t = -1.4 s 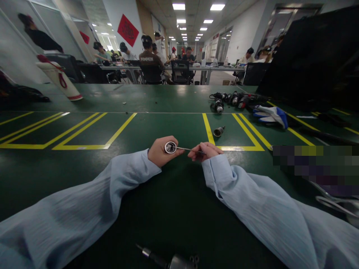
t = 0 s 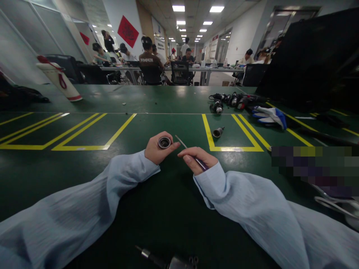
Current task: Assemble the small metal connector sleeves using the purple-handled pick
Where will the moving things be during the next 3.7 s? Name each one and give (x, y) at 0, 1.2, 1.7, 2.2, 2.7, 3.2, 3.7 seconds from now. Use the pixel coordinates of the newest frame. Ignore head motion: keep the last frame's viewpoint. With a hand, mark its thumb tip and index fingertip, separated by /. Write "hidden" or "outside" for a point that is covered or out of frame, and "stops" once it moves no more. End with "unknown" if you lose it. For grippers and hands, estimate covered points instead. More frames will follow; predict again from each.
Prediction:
purple-handled pick: (194, 155) (231, 126) (242, 125) (216, 122) (210, 128) (184, 181) (185, 188)
metal connector sleeve: (164, 142) (226, 123) (232, 130) (227, 133) stops
metal connector sleeve: (218, 133) (218, 133) (218, 133) hidden hidden hidden (176, 188)
left hand: (180, 145)/(173, 144) (189, 162)/(188, 135) (189, 162)/(189, 140) (189, 161)/(190, 143) (188, 160)/(189, 144) (177, 194)/(181, 179) (174, 201)/(178, 185)
right hand: (183, 158)/(179, 157) (226, 128)/(229, 124) (232, 125)/(235, 120) (210, 133)/(210, 129) (211, 137)/(204, 134) (182, 183)/(177, 185) (180, 198)/(177, 196)

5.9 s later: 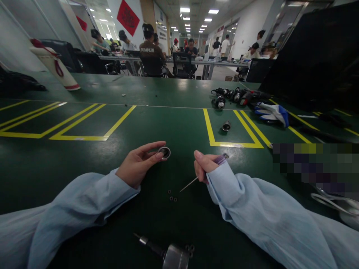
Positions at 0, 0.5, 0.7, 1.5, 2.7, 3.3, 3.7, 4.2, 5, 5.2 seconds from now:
purple-handled pick: (205, 173) (199, 180) (198, 181) (193, 169) (189, 176) (199, 189) (198, 188) (198, 192) (190, 177) (190, 178)
metal connector sleeve: (164, 153) (172, 152) (171, 152) (168, 153) (165, 157) (166, 158) (167, 158) (167, 155) (168, 158) (168, 158)
tiny metal ring: (171, 199) (171, 199) (171, 199) (171, 199) (171, 199) (171, 199) (171, 199) (165, 194) hidden hidden
left hand: (166, 155)/(165, 144) (175, 156)/(174, 144) (174, 157)/(173, 144) (171, 160)/(170, 146) (171, 157)/(166, 151) (171, 160)/(167, 153) (171, 160)/(168, 154) (169, 159)/(168, 147) (172, 159)/(171, 150) (171, 158)/(170, 151)
right hand: (195, 151)/(200, 181) (180, 166)/(192, 196) (177, 168)/(190, 196) (185, 168)/(179, 171) (181, 174)/(173, 177) (185, 176)/(193, 205) (184, 177)/(193, 204) (185, 184)/(190, 207) (177, 177)/(177, 180) (176, 178)/(176, 181)

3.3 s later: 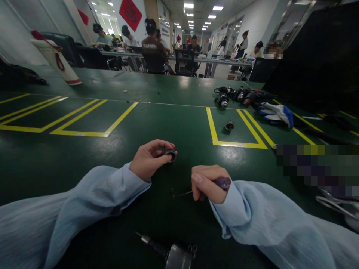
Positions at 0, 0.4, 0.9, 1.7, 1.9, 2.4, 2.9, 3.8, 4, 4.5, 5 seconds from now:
purple-handled pick: (206, 188) (206, 187) (206, 191) (196, 175) (196, 176) (195, 177) (194, 177) (205, 182) (203, 182) (202, 182) (205, 185)
right hand: (193, 174)/(200, 204) (190, 175)/(200, 203) (192, 182)/(197, 206) (183, 174)/(182, 178) (182, 175)/(181, 179) (182, 175)/(180, 179) (182, 176)/(181, 180) (193, 167)/(198, 196) (190, 167)/(197, 196) (187, 169)/(197, 198) (188, 180)/(200, 203)

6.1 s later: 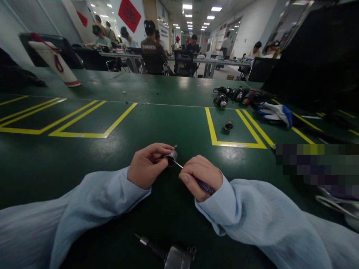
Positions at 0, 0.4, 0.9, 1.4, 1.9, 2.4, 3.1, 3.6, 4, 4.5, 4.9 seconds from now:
purple-handled pick: (194, 178) (193, 182) (197, 164) (196, 146) stops
metal connector sleeve: (171, 157) (171, 157) (148, 126) (166, 123) (173, 143) stops
left hand: (172, 159)/(171, 155) (171, 160)/(171, 157) (150, 128)/(149, 122) (173, 130)/(169, 118) (184, 149)/(177, 145) (182, 145)/(176, 147) stops
right hand: (182, 176)/(181, 182) (179, 180)/(178, 186) (187, 159)/(184, 168) (200, 128)/(200, 146) (198, 138)/(192, 144) (191, 144)/(189, 149) (192, 144)/(189, 148) (192, 143)/(189, 148) (195, 142)/(192, 147) stops

